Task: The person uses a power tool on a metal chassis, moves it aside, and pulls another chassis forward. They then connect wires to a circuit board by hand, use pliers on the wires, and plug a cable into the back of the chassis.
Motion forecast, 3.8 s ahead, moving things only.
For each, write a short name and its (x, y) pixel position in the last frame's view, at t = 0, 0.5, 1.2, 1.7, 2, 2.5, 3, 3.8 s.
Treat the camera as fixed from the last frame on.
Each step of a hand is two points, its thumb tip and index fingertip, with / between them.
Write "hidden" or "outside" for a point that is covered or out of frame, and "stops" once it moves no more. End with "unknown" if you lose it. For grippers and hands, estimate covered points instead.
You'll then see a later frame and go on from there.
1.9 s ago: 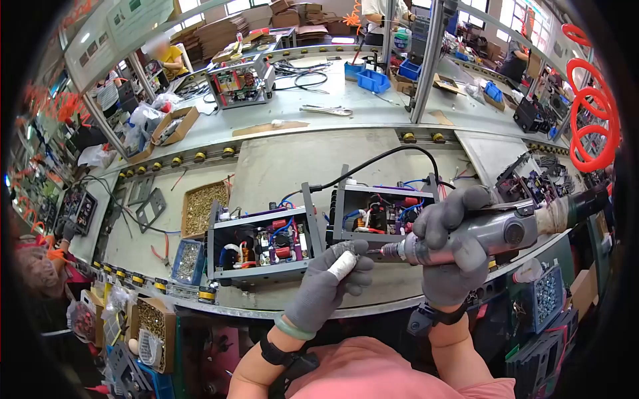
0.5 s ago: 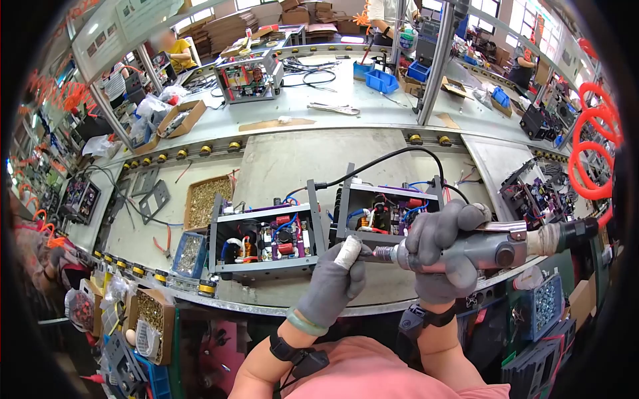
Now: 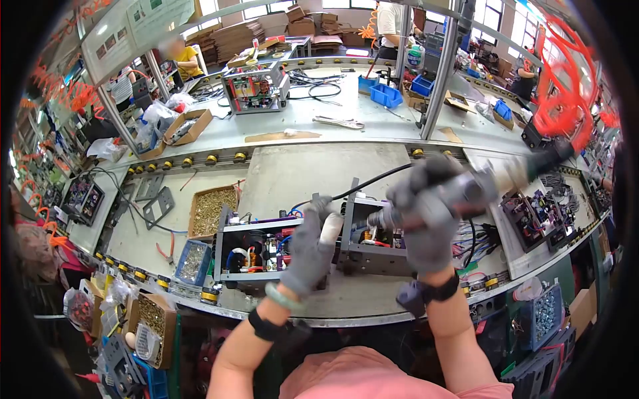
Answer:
pneumatic screwdriver: (459, 196) (385, 131) (367, 132) (376, 136) (457, 108) (371, 295) (366, 199) (380, 199)
gray metal chassis with top braces: (268, 249) (268, 249) (268, 249) (268, 249) (268, 249) (276, 238) (268, 185) (267, 202)
gray metal chassis with top braces: (387, 235) (389, 232) (384, 226) (395, 229) (399, 232) (409, 226) (387, 169) (384, 181)
left hand: (339, 214)/(329, 203) (357, 234)/(340, 205) (357, 232)/(343, 206) (357, 234)/(343, 203) (354, 235)/(352, 198) (314, 290)/(308, 253) (265, 209)/(259, 186) (278, 230)/(263, 221)
right hand: (415, 203)/(429, 157) (354, 145)/(360, 127) (338, 150)/(343, 136) (347, 150)/(353, 135) (424, 131)/(416, 95) (398, 291)/(398, 278) (389, 198)/(386, 189) (393, 211)/(391, 197)

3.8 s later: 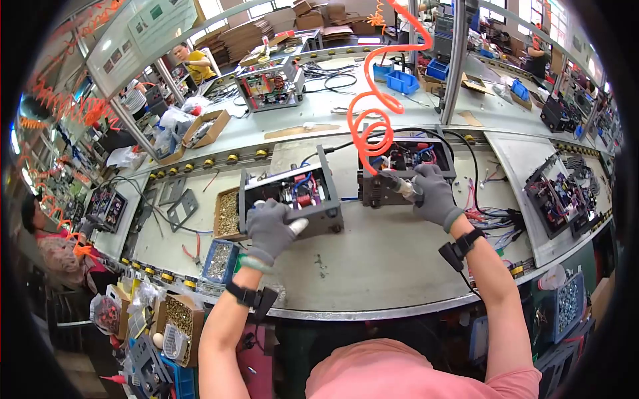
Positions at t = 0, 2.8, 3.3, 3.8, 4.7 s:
pneumatic screwdriver: (404, 188) (560, 271) stops
gray metal chassis with top braces: (291, 198) hidden hidden (126, 218) (126, 218)
gray metal chassis with top braces: (406, 170) hidden (165, 200) stops
open chassis with purple circuit board: (554, 197) (554, 197) (372, 213) (333, 219) (317, 252)
open chassis with purple circuit board: (581, 195) (581, 195) (581, 195) (434, 184) (458, 231)
light gray conveyor pallet: (539, 195) hidden (407, 218) (370, 219) (370, 219)

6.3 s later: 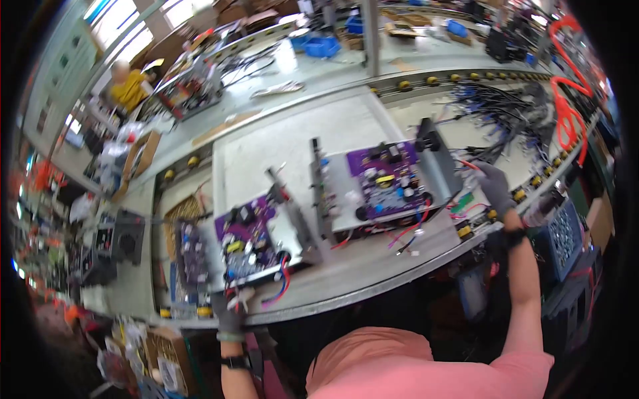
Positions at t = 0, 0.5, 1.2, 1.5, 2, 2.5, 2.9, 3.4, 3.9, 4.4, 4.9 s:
open chassis with purple circuit board: (248, 242) (243, 244) (243, 244) (243, 244) (243, 244) (243, 244) (243, 244) (243, 244) (263, 232) (289, 226) (309, 223)
pliers with red and green handles: hidden (376, 266) (280, 294) (266, 297) (384, 278) (390, 253) (384, 282) (463, 208) hidden hidden hidden
left hand: (244, 299)/(246, 293) (241, 295)/(229, 286) (248, 305)/(259, 302) (248, 303)/(256, 304) (291, 303)/(300, 299) (331, 287)/(340, 281) (372, 253)/(382, 253) (239, 328)/(240, 322) (247, 303)/(239, 291) (279, 288)/(262, 267) (295, 294)/(276, 268)
right hand: (477, 173)/(475, 170) (394, 259)/(391, 243) (285, 307)/(278, 292) (267, 309)/(264, 301) (367, 277)/(366, 268) (380, 260)/(385, 257) (385, 270)/(368, 274) (463, 209)/(467, 202) (472, 183)/(471, 170) (366, 175)/(335, 153) (303, 163)/(295, 164)

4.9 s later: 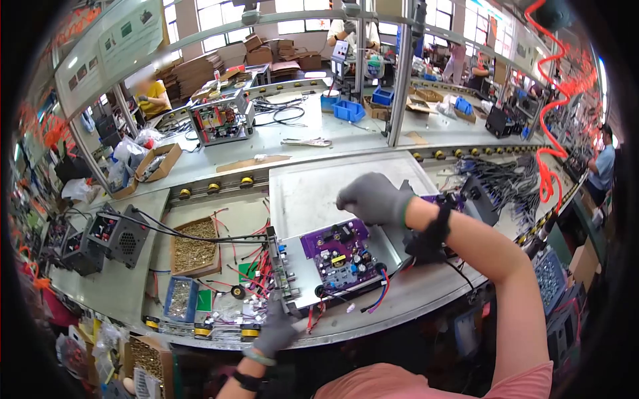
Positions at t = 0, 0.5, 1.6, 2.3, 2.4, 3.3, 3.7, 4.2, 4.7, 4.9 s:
red and blue wire pair: (383, 292) (383, 292) (383, 292) (383, 292) (383, 292) (367, 237) (368, 238) hidden hidden hidden
left hand: (315, 323)/(294, 299) (306, 249)/(300, 221) (309, 256)/(307, 240) (303, 255)/(306, 244) (304, 255)/(306, 246) (356, 240)/(353, 217) (354, 244)/(350, 240) (312, 240)/(309, 223) (314, 248)/(310, 243) (314, 250)/(308, 244)
right hand: (349, 205)/(340, 205) (356, 221)/(350, 222) (360, 218)/(356, 216) (361, 225)/(355, 224) (375, 238)/(363, 238) (368, 244)/(367, 237) (367, 242)/(370, 241) (361, 243)/(366, 240) (362, 250)/(367, 246) (363, 255)/(369, 250)

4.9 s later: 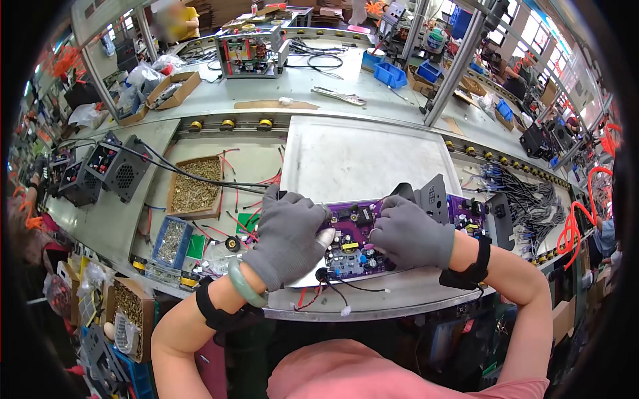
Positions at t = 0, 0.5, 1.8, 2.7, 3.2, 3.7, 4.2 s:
red and blue wire pair: hidden hidden (397, 252) (387, 247) (390, 243) (390, 237) (390, 237)
thin cable with white connector: (344, 304) (344, 304) (344, 304) (344, 304) (344, 304) (346, 303) (317, 303)
left hand: (328, 230)/(323, 220) (329, 233)/(322, 223) (389, 235)/(380, 232) (326, 230)/(330, 209) (311, 222)/(313, 200) (350, 315)/(346, 299) (318, 318)/(320, 319)
right hand: (378, 246)/(386, 243) (378, 243)/(385, 240) (397, 232)/(396, 230) (381, 230)/(390, 231) (378, 221)/(377, 213) (353, 314)/(351, 301) (333, 303)/(328, 295)

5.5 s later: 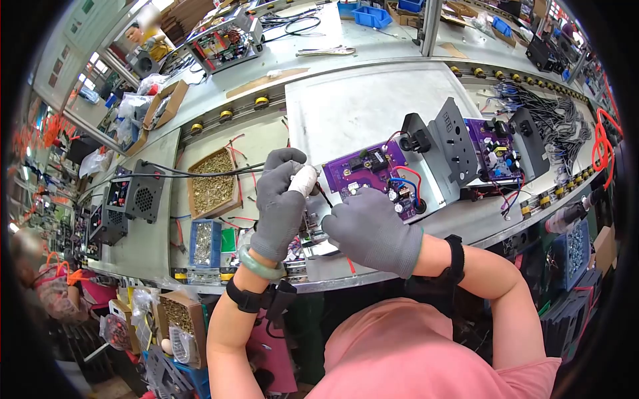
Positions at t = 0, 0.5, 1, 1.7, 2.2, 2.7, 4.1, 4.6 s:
thin cable with white connector: (323, 196) (320, 191) (312, 186) (297, 175) (310, 175) hidden (302, 174) (313, 177)
left hand: (312, 172)/(313, 183) (311, 168)/(316, 184) (324, 193)/(307, 186) (287, 175)/(288, 156) (303, 178)/(299, 178) (299, 222)/(296, 191) (302, 214)/(289, 180) (306, 185)/(301, 183)
right hand: (339, 233)/(344, 231) (332, 235)/(337, 229) (315, 216)/(319, 207) (316, 192)/(308, 185) (317, 184)/(320, 172) (323, 199)/(324, 195) (320, 190)/(329, 190) (321, 196)/(318, 194)

